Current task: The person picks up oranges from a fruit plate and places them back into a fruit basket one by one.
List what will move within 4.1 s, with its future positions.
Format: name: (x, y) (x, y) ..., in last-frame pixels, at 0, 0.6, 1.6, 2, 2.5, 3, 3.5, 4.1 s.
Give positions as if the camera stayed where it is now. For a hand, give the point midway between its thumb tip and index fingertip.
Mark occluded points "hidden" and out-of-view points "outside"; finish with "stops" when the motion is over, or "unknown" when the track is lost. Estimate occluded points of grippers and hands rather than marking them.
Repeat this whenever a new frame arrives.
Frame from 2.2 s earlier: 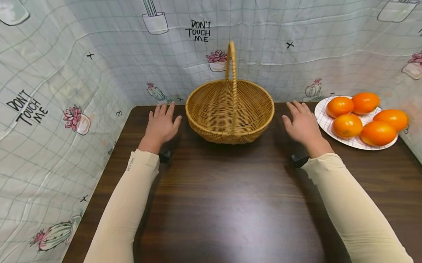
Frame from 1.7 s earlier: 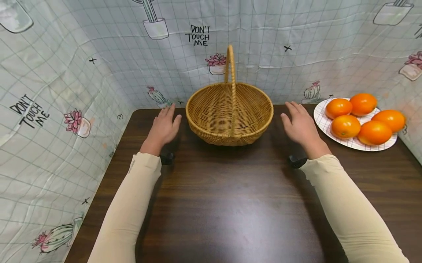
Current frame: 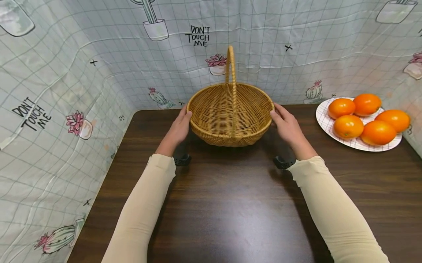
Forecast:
wicker basket with handle: (231, 114) (233, 113) (257, 114) (265, 114) (272, 115) stops
left hand: (190, 107) (193, 107) (214, 107) unknown
right hand: (273, 106) (274, 107) (299, 107) (308, 108) (316, 109) (316, 108) (322, 107) (329, 113)

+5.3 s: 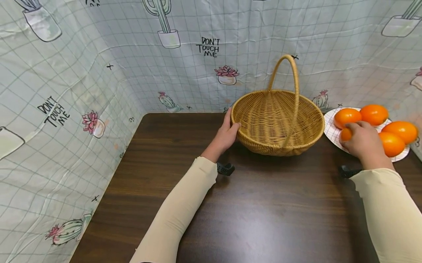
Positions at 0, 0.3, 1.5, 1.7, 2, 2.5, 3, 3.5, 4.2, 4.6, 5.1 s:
round orange: (354, 136) (353, 134) (346, 113) (344, 110) (339, 108) (328, 108) (318, 111) (269, 128) stops
right hand: (344, 134) (343, 132) (339, 111) (338, 109) (333, 107) (322, 107) (313, 109) (318, 113) (333, 120) (344, 122) (355, 127)

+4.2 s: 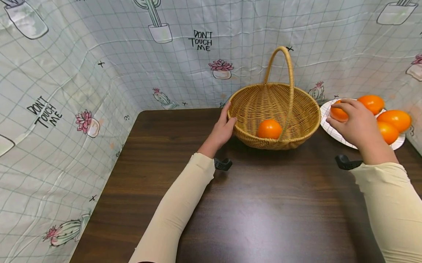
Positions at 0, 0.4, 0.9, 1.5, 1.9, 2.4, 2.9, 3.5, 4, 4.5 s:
oval orange: (382, 133) (382, 133) (382, 133) (382, 133) (382, 133) (378, 133) (377, 132) (371, 126) (363, 118) (355, 110)
right hand: (329, 112) (340, 114) (351, 119) (361, 125) (364, 128) (370, 129) (371, 130) (366, 123) (360, 115) (354, 108)

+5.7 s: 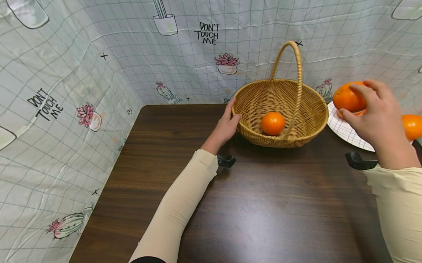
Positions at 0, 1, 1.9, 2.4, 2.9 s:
oval orange: (352, 97) (293, 123) stops
right hand: (347, 99) (328, 103) (336, 109) (350, 110) (365, 108)

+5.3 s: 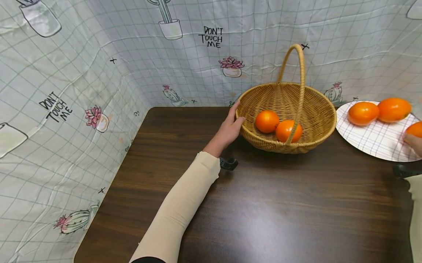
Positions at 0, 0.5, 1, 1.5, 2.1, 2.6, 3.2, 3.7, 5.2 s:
oval orange: hidden hidden (414, 132) (411, 125) (406, 115) (400, 108) (386, 103) (373, 102) (331, 104)

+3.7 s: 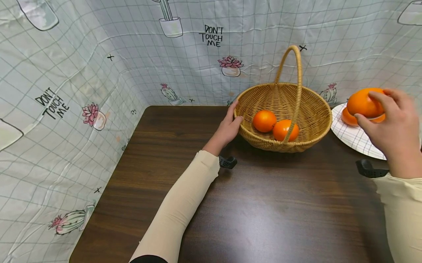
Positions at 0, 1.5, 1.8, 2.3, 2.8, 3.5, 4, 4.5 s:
oval orange: (368, 103) (328, 104) (275, 113) stops
right hand: (364, 105) (324, 108) (323, 109) (325, 113) (328, 114) (343, 110) (347, 110) (347, 110)

